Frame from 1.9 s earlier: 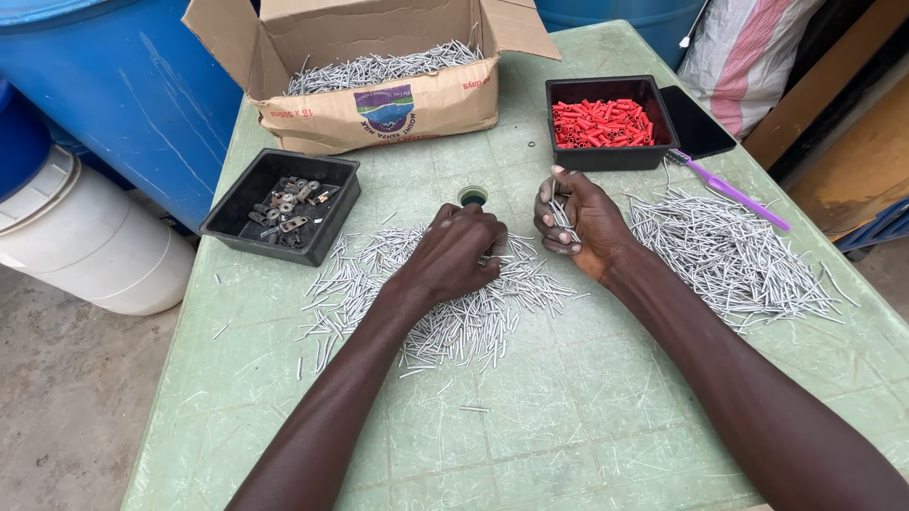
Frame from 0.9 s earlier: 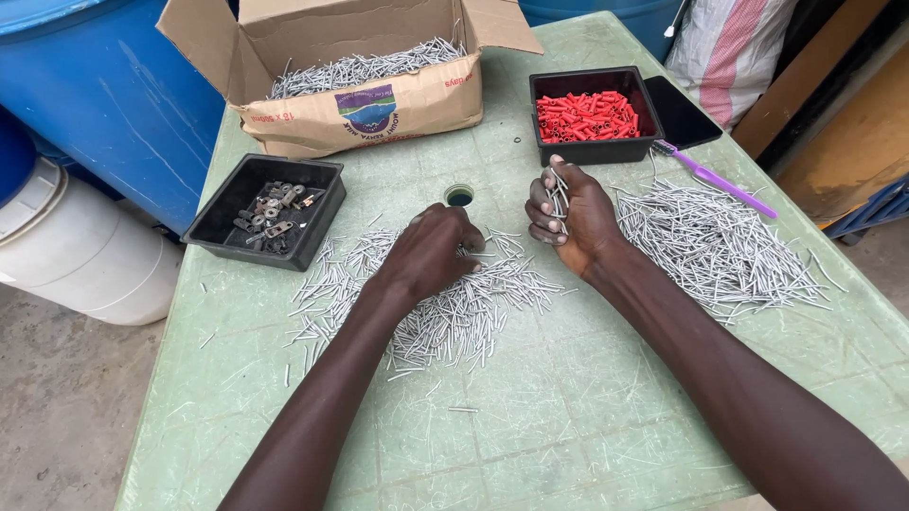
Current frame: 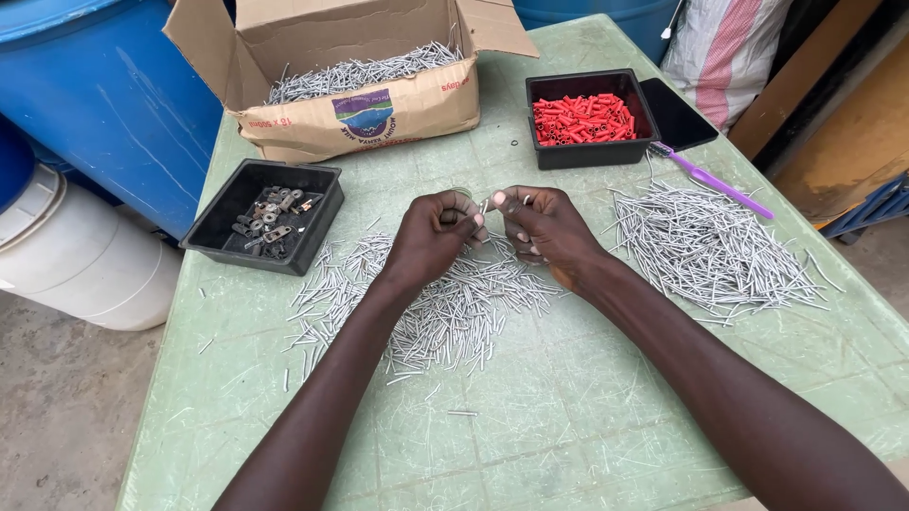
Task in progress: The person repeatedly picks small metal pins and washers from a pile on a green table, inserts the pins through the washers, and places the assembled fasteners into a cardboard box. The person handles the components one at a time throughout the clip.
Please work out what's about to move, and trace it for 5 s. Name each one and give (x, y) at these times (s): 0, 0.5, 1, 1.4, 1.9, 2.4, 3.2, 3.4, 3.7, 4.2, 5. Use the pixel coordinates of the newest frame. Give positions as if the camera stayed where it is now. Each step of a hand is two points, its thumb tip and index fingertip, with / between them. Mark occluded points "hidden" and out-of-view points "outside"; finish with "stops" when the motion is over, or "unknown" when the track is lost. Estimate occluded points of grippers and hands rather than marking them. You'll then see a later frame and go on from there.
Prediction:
bunch of small metal pins: (527, 202) (531, 194) (530, 203) (529, 209) (538, 208) (538, 219) (536, 210) (547, 203) (545, 205) (538, 203) (507, 248)
left hand: (482, 222)/(487, 222) (485, 213)/(489, 211) (471, 244)/(481, 239) (476, 230)/(479, 231) (482, 254)/(488, 256) (454, 275)/(463, 272) (447, 255)/(464, 248) (454, 258)/(469, 249) (487, 271)/(492, 271) (491, 255)/(488, 254) (452, 246)/(461, 248)
right hand: (492, 197)/(493, 216) (497, 193)/(496, 204) (515, 183)/(509, 199) (493, 211)/(493, 222) (517, 178)/(515, 189) (517, 183)/(505, 201) (512, 190)/(506, 201) (538, 162)/(529, 191) (533, 160)/(521, 198) (499, 207)/(506, 222) (489, 262)/(484, 265)

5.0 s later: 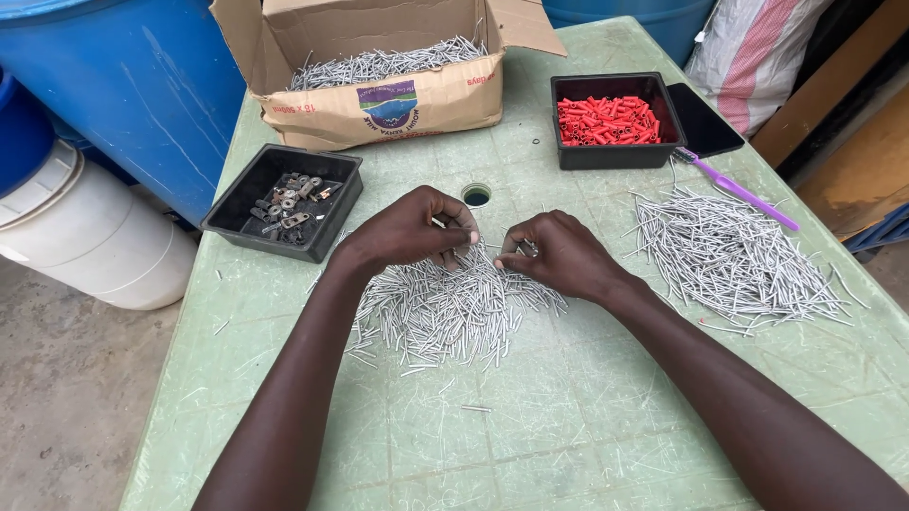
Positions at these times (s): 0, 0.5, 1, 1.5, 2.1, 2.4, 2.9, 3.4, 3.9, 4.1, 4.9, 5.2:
bunch of small metal pins: (527, 247) (530, 230) hidden hidden (529, 232) (546, 235) (456, 14) hidden hidden hidden hidden hidden
bunch of small metal pins: hidden hidden hidden hidden hidden hidden hidden hidden hidden hidden (580, 224) (593, 262)
left hand: (472, 242)/(480, 244) (452, 227)/(470, 223) (422, 264)/(443, 256) (429, 277)/(447, 273) (429, 283)/(447, 277) (430, 282)/(448, 276) (438, 289)/(438, 307) (431, 282)/(442, 270) (441, 273)/(456, 261) (483, 259)/(497, 246) (502, 251)/(503, 249) (493, 253)/(497, 250)
right hand: (508, 259)/(502, 262) (504, 250)/(501, 257) (505, 261)/(495, 265) (506, 278)/(494, 248) (506, 239)/(501, 253) (521, 199)/(520, 219) outside/(436, 5) (476, 154)/(465, 138) (545, 280)/(538, 279) (543, 278)/(546, 277) (576, 215)/(559, 209) (563, 285)/(553, 286)

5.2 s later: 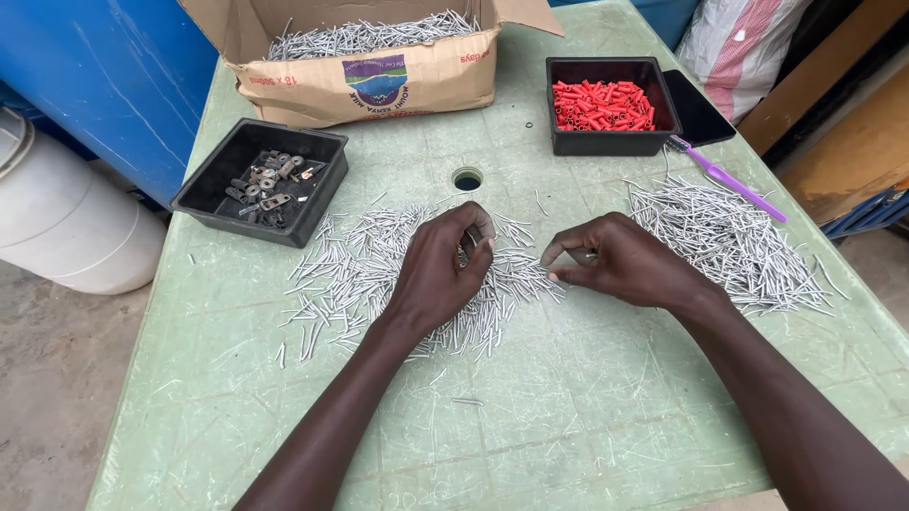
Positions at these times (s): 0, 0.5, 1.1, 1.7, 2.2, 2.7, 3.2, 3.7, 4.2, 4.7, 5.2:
bunch of small metal pins: (588, 254) (573, 223) (577, 226) (564, 275) (573, 227) (563, 200) (535, 230) (544, 219) (434, 214) (442, 188) (454, 182)
left hand: (487, 243)/(491, 240) (486, 237)/(492, 237) (519, 273)/(528, 259) (501, 232)/(503, 230) (487, 215)/(498, 213) (464, 200)/(474, 189) (366, 239)/(382, 224) (394, 230)/(404, 218) (405, 239)/(412, 227) (393, 232)/(403, 221) (362, 224)/(375, 204)
right hand: (558, 277)/(548, 278) (561, 210)/(555, 225) (562, 193)/(557, 206) (557, 294)/(563, 295) (547, 194)/(547, 216) (546, 174)/(546, 194) (530, 235)/(538, 242) (526, 163)/(533, 212) (439, 223)/(431, 217) (423, 208)/(418, 212) (439, 149)/(445, 176)

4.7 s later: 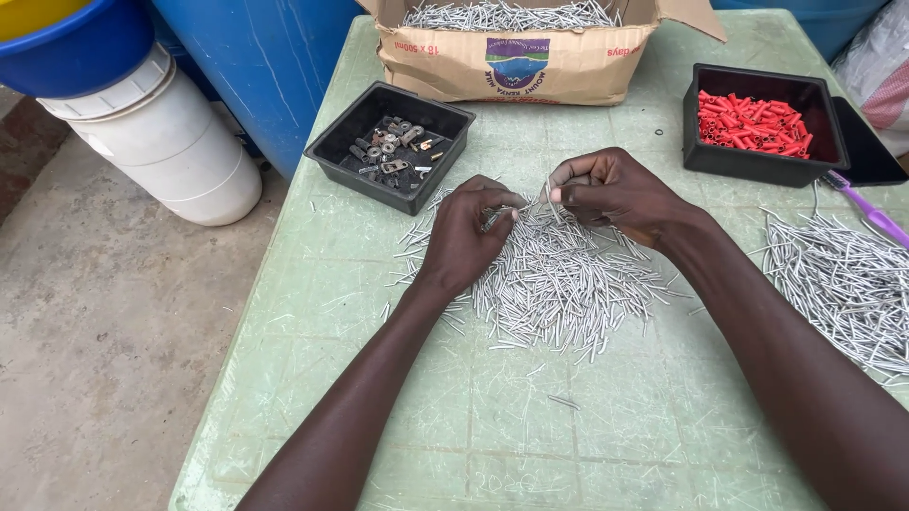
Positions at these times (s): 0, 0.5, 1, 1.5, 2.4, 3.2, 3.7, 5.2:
bunch of small metal pins: (577, 182) (589, 178) (543, 206) (538, 168) (547, 169) (477, 216) (421, 270) (501, 182)
left hand: (513, 218)/(526, 208) (486, 204)/(503, 187) (471, 222)/(492, 208) (442, 173)/(467, 154) (406, 148)/(422, 121) (391, 261)/(405, 255) (385, 222)/(391, 215) (416, 245)/(418, 242)
right hand: (551, 198)/(546, 202) (580, 142)/(580, 170) (514, 221)/(511, 223) (507, 169)/(500, 182) (524, 115)/(543, 155) (437, 239)/(425, 239) (412, 282)/(411, 278) (488, 155)/(485, 173)

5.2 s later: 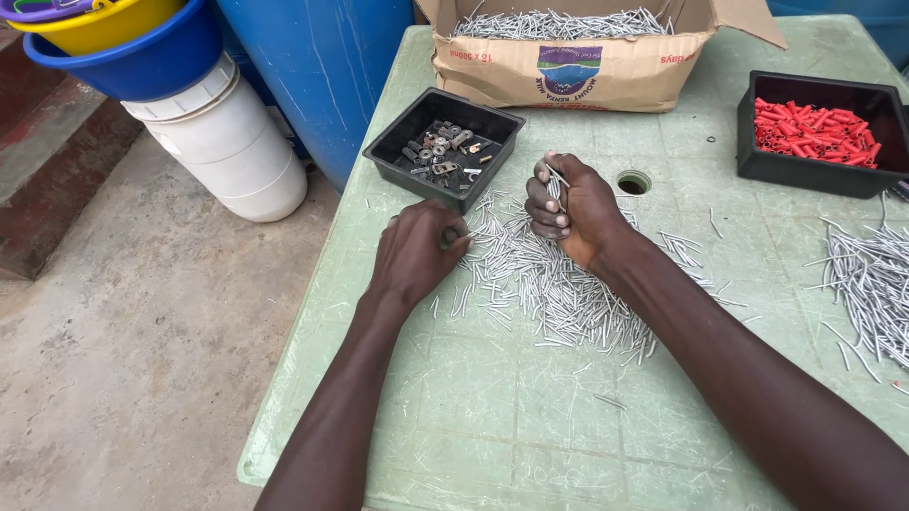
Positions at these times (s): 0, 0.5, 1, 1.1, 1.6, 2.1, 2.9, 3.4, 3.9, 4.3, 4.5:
bunch of small metal pins: (554, 185) (549, 198) (535, 202) (529, 207) (556, 205) (536, 191) (535, 192) (547, 189) (535, 213) (557, 192) (547, 210)
left hand: (466, 244)/(468, 241) (470, 241)/(472, 234) (463, 225)/(465, 228) (467, 220)/(474, 226) (467, 245)/(471, 237) (486, 208)/(489, 199) (488, 210)/(493, 208) (481, 238)/(486, 233) (487, 232)/(490, 230) (504, 212)/(510, 204) (515, 203)/(518, 191)
right hand: (542, 158)/(539, 175) (528, 165)/(527, 187) (504, 203)/(507, 226) (493, 208)/(488, 204) (537, 165)/(535, 189) (497, 188)/(497, 196) (492, 196)/(494, 202) (510, 196)/(515, 209) (525, 227)/(519, 222) (540, 180)/(531, 186) (514, 172)/(518, 197)

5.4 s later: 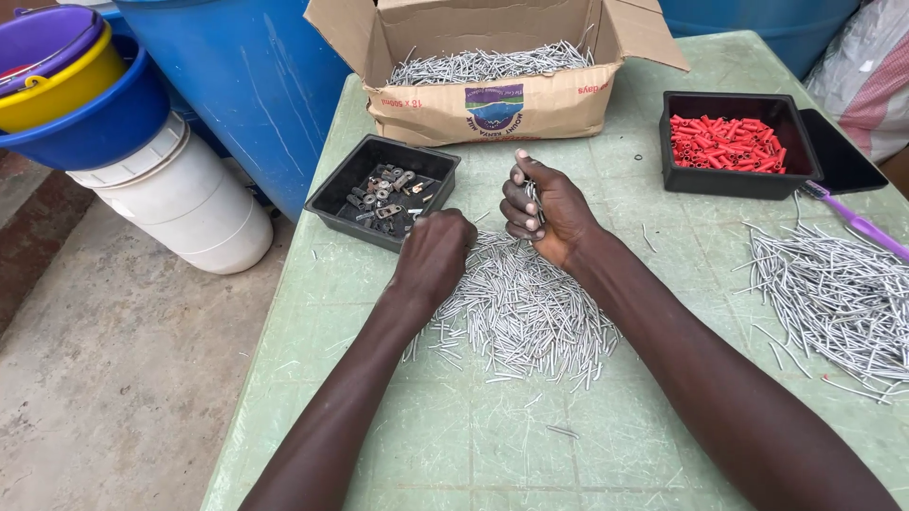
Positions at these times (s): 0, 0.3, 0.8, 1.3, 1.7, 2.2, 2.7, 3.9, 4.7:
bunch of small metal pins: (533, 196) (522, 195) (503, 195) (531, 209) (523, 193) (519, 208) hidden hidden hidden
left hand: (458, 251)/(471, 252) (464, 249)/(467, 259) (476, 217)/(479, 216) (470, 263)/(476, 264) (466, 237)/(469, 232) (469, 210)/(453, 184) (417, 187)/(435, 178) (476, 252)/(491, 248) (444, 248)/(473, 238)
right hand: (517, 151)/(517, 179) (497, 192)/(494, 209) (473, 196)/(476, 208) (505, 175)/(505, 194) (490, 195)/(490, 212) (490, 182)/(487, 191) (490, 219)/(477, 205) (500, 285)/(489, 248) (491, 298)/(476, 284)

